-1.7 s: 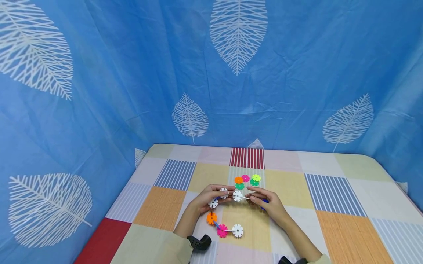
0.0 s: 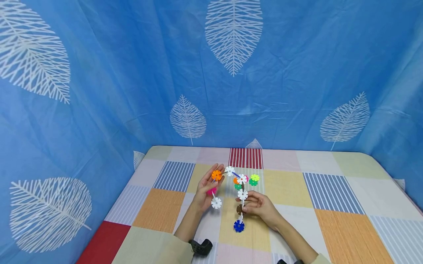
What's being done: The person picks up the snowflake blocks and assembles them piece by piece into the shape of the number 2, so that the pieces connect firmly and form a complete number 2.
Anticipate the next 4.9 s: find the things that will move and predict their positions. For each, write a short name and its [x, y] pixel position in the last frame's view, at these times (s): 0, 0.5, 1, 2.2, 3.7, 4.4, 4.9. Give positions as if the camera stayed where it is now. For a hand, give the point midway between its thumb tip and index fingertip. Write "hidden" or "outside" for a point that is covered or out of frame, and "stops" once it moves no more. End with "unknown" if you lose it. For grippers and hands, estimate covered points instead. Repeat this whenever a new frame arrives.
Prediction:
chain of connected snowflake blocks: [242, 180] [239, 183] [236, 184] [236, 185] [259, 190] stops
orange snowflake block: [236, 180] [236, 180] [236, 180] hidden [278, 193] stops
yellow snowflake block: [255, 177] [255, 177] [255, 177] [265, 179] [296, 193] hidden hidden
green snowflake block: [238, 186] [238, 186] [238, 186] hidden [282, 200] [280, 197] [280, 197]
left hand: [219, 174] [218, 175] [214, 174] [214, 175] [237, 174] [246, 204] [249, 216]
right hand: [244, 205] [237, 209] [235, 207] [249, 185] [275, 193] stops

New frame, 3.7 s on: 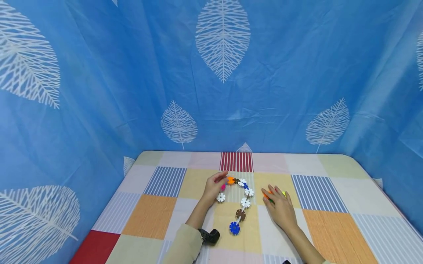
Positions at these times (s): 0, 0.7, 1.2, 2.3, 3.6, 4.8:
orange snowflake block: [268, 194] [267, 195] [267, 195] [247, 206] [236, 212] [235, 213]
left hand: [229, 177] [237, 206] [241, 218] [233, 211] stops
right hand: [265, 195] [268, 196] [267, 196] [249, 209] [238, 215] [246, 209]

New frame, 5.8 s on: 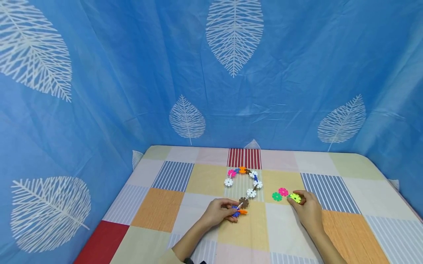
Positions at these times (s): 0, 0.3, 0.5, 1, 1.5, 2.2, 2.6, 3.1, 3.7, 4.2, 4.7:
yellow snowflake block: [295, 197] [284, 195] [261, 201] [251, 209] [251, 209] [250, 210] [249, 209] stops
green snowflake block: [291, 199] [291, 199] [291, 199] [291, 199] [291, 199] [291, 199] [291, 199] [291, 199] [292, 197] [265, 199] [257, 206]
right hand: [294, 197] [282, 196] [264, 200] [254, 207] [253, 209] [252, 210] [252, 207] [282, 195] [295, 198] [271, 201] [261, 208]

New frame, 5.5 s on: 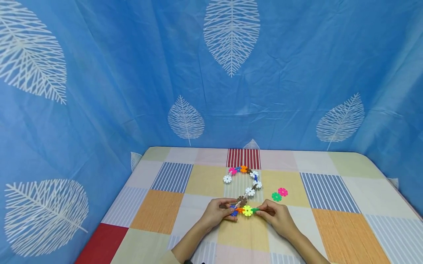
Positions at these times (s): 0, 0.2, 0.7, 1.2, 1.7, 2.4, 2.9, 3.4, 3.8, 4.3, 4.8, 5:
green snowflake block: [277, 197] [277, 197] [277, 197] [276, 196] [266, 200] [261, 207] stops
right hand: [259, 214] [258, 214] [258, 212] [277, 196] [269, 199] [263, 205] [262, 207] [262, 208] [261, 209] [261, 208] [280, 192] [286, 192]

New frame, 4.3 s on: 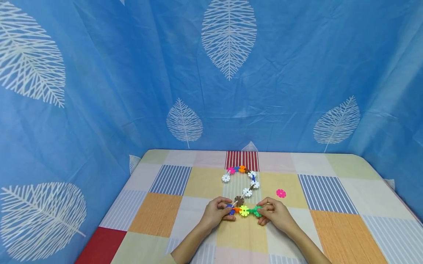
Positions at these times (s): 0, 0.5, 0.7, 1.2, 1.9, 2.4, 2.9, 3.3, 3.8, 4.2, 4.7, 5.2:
green snowflake block: [251, 211] [251, 211] [251, 212] [250, 209] [248, 205] [249, 206] [249, 209] [248, 209] [247, 209] [246, 208] [245, 206] [247, 203]
pink snowflake block: [281, 193] [280, 193] [281, 193] [272, 197] [265, 203] [264, 205] [264, 207] [263, 208] [262, 209] [260, 208] [259, 207] [261, 202]
left hand: [234, 207] [233, 207] [233, 207] [231, 204] [229, 202] [229, 202] [231, 205] [231, 206] [229, 203] [225, 202] [224, 201] [227, 199]
right hand: [259, 210] [278, 194] [284, 193] [275, 197] [266, 205] [265, 207] [264, 210] [263, 212] [262, 211] [263, 211] [263, 209] [266, 204]

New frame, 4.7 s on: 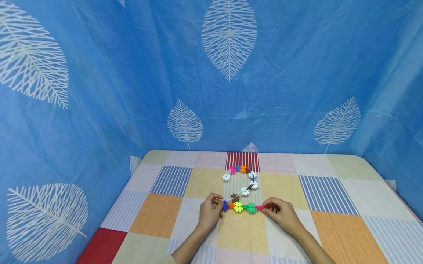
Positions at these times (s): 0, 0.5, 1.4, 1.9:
green snowflake block: [252, 208] [255, 204] stops
right hand: [264, 210] [266, 205] [270, 205] [270, 206]

